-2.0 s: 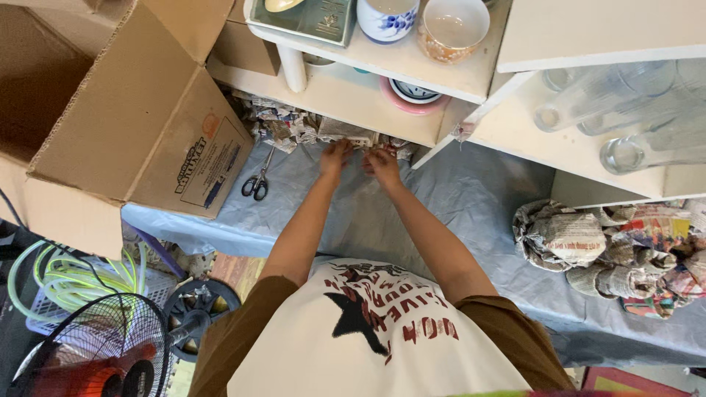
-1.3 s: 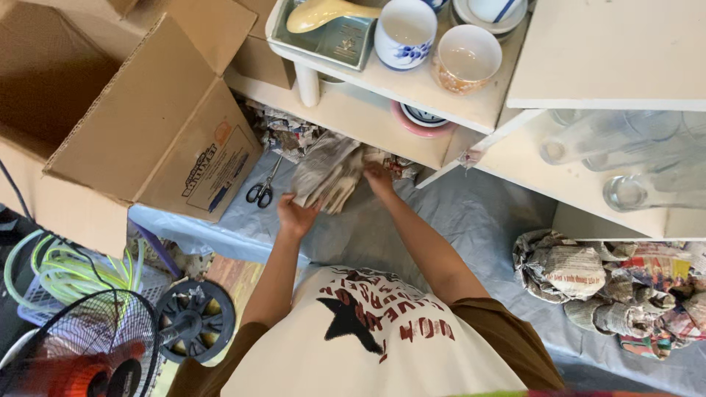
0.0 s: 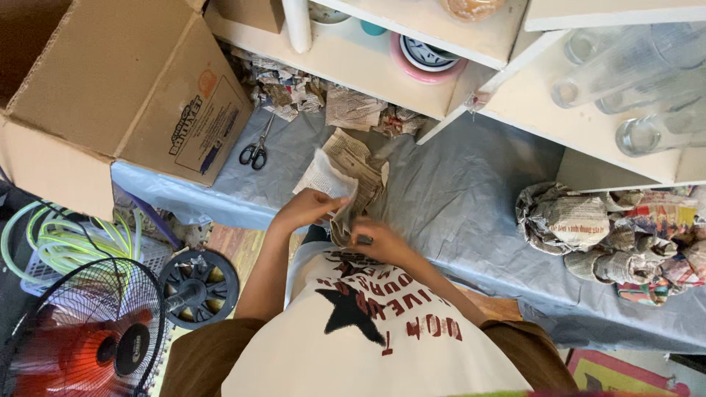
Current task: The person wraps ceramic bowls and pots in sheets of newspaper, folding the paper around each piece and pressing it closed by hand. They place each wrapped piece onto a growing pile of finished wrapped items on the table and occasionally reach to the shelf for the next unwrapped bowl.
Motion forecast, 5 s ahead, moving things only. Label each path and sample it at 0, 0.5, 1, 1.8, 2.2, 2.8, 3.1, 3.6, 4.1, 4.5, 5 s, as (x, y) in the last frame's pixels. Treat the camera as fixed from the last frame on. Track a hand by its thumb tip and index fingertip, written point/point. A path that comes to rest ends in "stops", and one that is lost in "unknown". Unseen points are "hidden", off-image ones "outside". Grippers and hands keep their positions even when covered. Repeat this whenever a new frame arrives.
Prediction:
folded black-and-white newspaper sheets: (342, 185) (321, 173) (307, 190) (382, 190) (392, 193) (396, 195) (398, 194) (398, 193) (394, 192) (394, 195) (381, 191)
left hand: (341, 204)/(336, 212) (294, 226)/(291, 210) (258, 212)/(248, 209) (335, 192)/(331, 176) (378, 202)/(377, 201) (353, 186)/(355, 194) (374, 195)/(371, 195) (375, 202)/(368, 199) (364, 207)/(373, 180) (378, 216)/(379, 187) (380, 213)/(380, 183)
right hand: (349, 250)/(354, 242) (365, 176)/(377, 151) (361, 175)/(370, 161) (453, 207)/(460, 199) (405, 207)/(406, 196) (435, 211)/(439, 192) (373, 226)/(377, 196) (381, 242)/(373, 212) (390, 223)/(386, 192) (377, 138)/(374, 121) (358, 20)/outside

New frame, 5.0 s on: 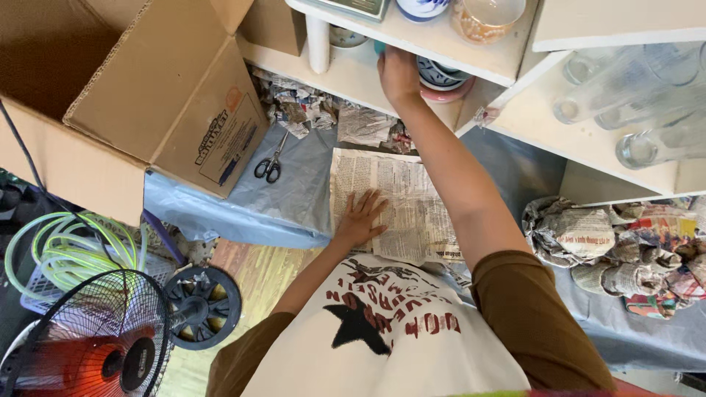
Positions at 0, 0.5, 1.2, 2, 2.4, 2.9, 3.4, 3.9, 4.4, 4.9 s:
folded black-and-white newspaper sheets: (392, 205) (402, 207) (403, 207) (426, 212) (418, 212) (423, 207) (444, 208) (443, 203) (453, 204) (439, 215)
teal cup: (379, 47) (398, 92) (398, 208) (412, 210) (412, 210) hidden hidden hidden hidden hidden
left hand: (390, 227)/(389, 197) (388, 228)/(388, 200) (349, 215)/(319, 195) (393, 205)/(393, 184) (363, 199)/(369, 204) (411, 219)/(396, 180) (420, 209)/(402, 209) (407, 222)/(391, 193) (447, 207)/(426, 208) (450, 209)/(436, 206)
right hand: (374, 46)/(385, 19) (396, 123)/(396, 114) (394, 199)/(407, 180) (428, 223)/(436, 212) (445, 282)/(439, 288) (426, 239)/(425, 230) (408, 274)/(427, 249) (411, 241)/(428, 213) (448, 237)/(471, 223) (429, 246)/(456, 222)

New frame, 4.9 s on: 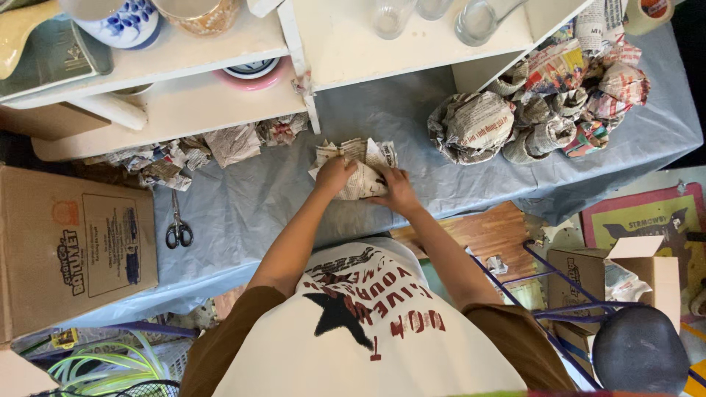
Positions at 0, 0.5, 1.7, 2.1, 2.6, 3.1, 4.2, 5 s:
folded black-and-white newspaper sheets: (356, 168) (358, 163) (357, 158) (360, 146) (412, 146) (412, 170) (549, 155) (654, 144)
left hand: (362, 157)/(351, 160) (357, 167)/(332, 155) (355, 155)/(342, 147) (348, 169)/(339, 143) (342, 184)/(344, 173) (380, 167)/(387, 153) (538, 138)/(522, 122) (556, 158)/(551, 121)
right hand: (365, 200)/(374, 165) (362, 190)/(365, 154) (360, 142)/(359, 139) (346, 173)/(377, 132) (389, 156)/(403, 139) (385, 192)/(409, 163) (521, 175)/(518, 154) (631, 138)/(628, 135)

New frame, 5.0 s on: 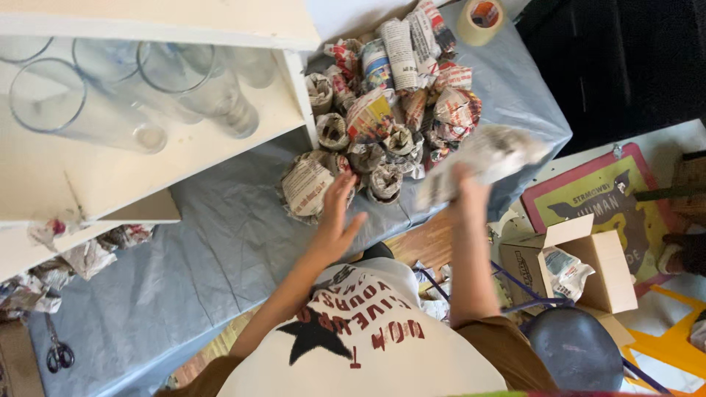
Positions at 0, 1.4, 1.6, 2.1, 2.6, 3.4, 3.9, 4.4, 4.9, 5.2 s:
folded black-and-white newspaper sheets: (485, 161) (490, 108) (490, 108) (490, 108) (490, 108) hidden hidden hidden hidden hidden
crumpled newspaper with colour print: (87, 258) (87, 258) (87, 258) (87, 258) (87, 241) (128, 275) (122, 291) (131, 288) stops
newspaper piece with red headline: hidden hidden hidden hidden hidden hidden (177, 255) (196, 239) (187, 275) (200, 246)
left hand: (364, 213)/(350, 178) (284, 198)/(298, 193) (279, 202)/(281, 195) (150, 265)/(158, 257) (106, 248)/(68, 233) (109, 304)/(104, 306) (103, 315)/(112, 315) (115, 317)/(60, 323) (116, 295)/(58, 289) (96, 312)/(91, 304)
right hand: (461, 162)/(465, 155) (496, 160)/(504, 147) (411, 174)/(415, 160) (209, 239)/(202, 231) (161, 272)/(158, 269) (152, 272)/(166, 251) (189, 248)/(196, 246) (202, 238)/(205, 233) (178, 277)/(188, 274) (197, 241)/(200, 235)

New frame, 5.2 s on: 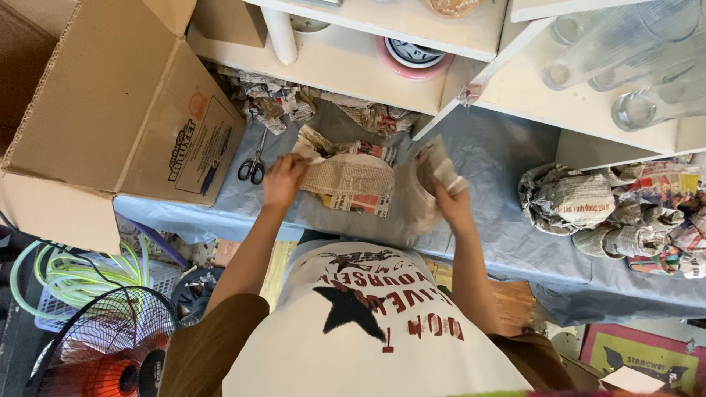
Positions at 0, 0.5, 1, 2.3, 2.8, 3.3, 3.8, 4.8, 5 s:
crumpled newspaper with colour print: (344, 175) (344, 172) (343, 159) (319, 159) (314, 156) (322, 148) (339, 131) (355, 129) (373, 131)
newspaper piece with red headline: (428, 185) (475, 163) (457, 164) (361, 194) (358, 191) (370, 187) (364, 171) (354, 189) (356, 177)
left hand: (305, 170)/(308, 162) (329, 220)/(336, 214) (326, 188)/(325, 180) (360, 214)/(369, 186) (311, 208)/(279, 192) (327, 207)/(322, 200) (323, 161)/(326, 151) (327, 150)/(317, 133) (329, 144)/(318, 129)
right hand: (435, 181)/(433, 177) (478, 172)/(482, 168) (467, 175)/(473, 169) (384, 163)/(382, 157) (386, 175)/(399, 162) (349, 236)/(341, 197) (359, 185)/(366, 163) (358, 166)/(367, 158) (367, 156)/(375, 148)

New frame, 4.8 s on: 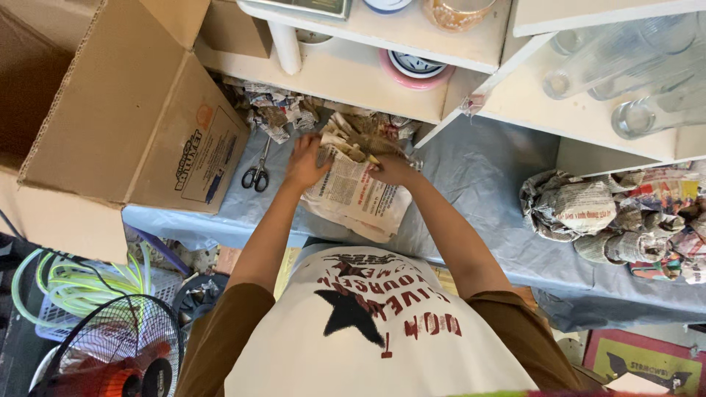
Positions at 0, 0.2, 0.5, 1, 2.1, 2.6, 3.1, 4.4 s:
crumpled newspaper with colour print: (359, 137) (376, 139) (375, 154) (358, 161) (350, 155) (354, 152) stops
newspaper piece with red headline: (357, 196) (360, 185) (359, 195) (364, 205) (377, 193) stops
left hand: (330, 158)/(320, 141) (333, 152)/(322, 137) (330, 159)/(314, 154) (325, 197)/(312, 206) (343, 201)/(323, 169) stops
right hand: (361, 173)/(370, 165) (370, 164)/(378, 155) (379, 185)/(369, 153) (399, 175)/(397, 164) (333, 24)/(321, 25) (334, 7)/(319, 18) (373, 72)/(376, 62) (349, 62)/(349, 59)

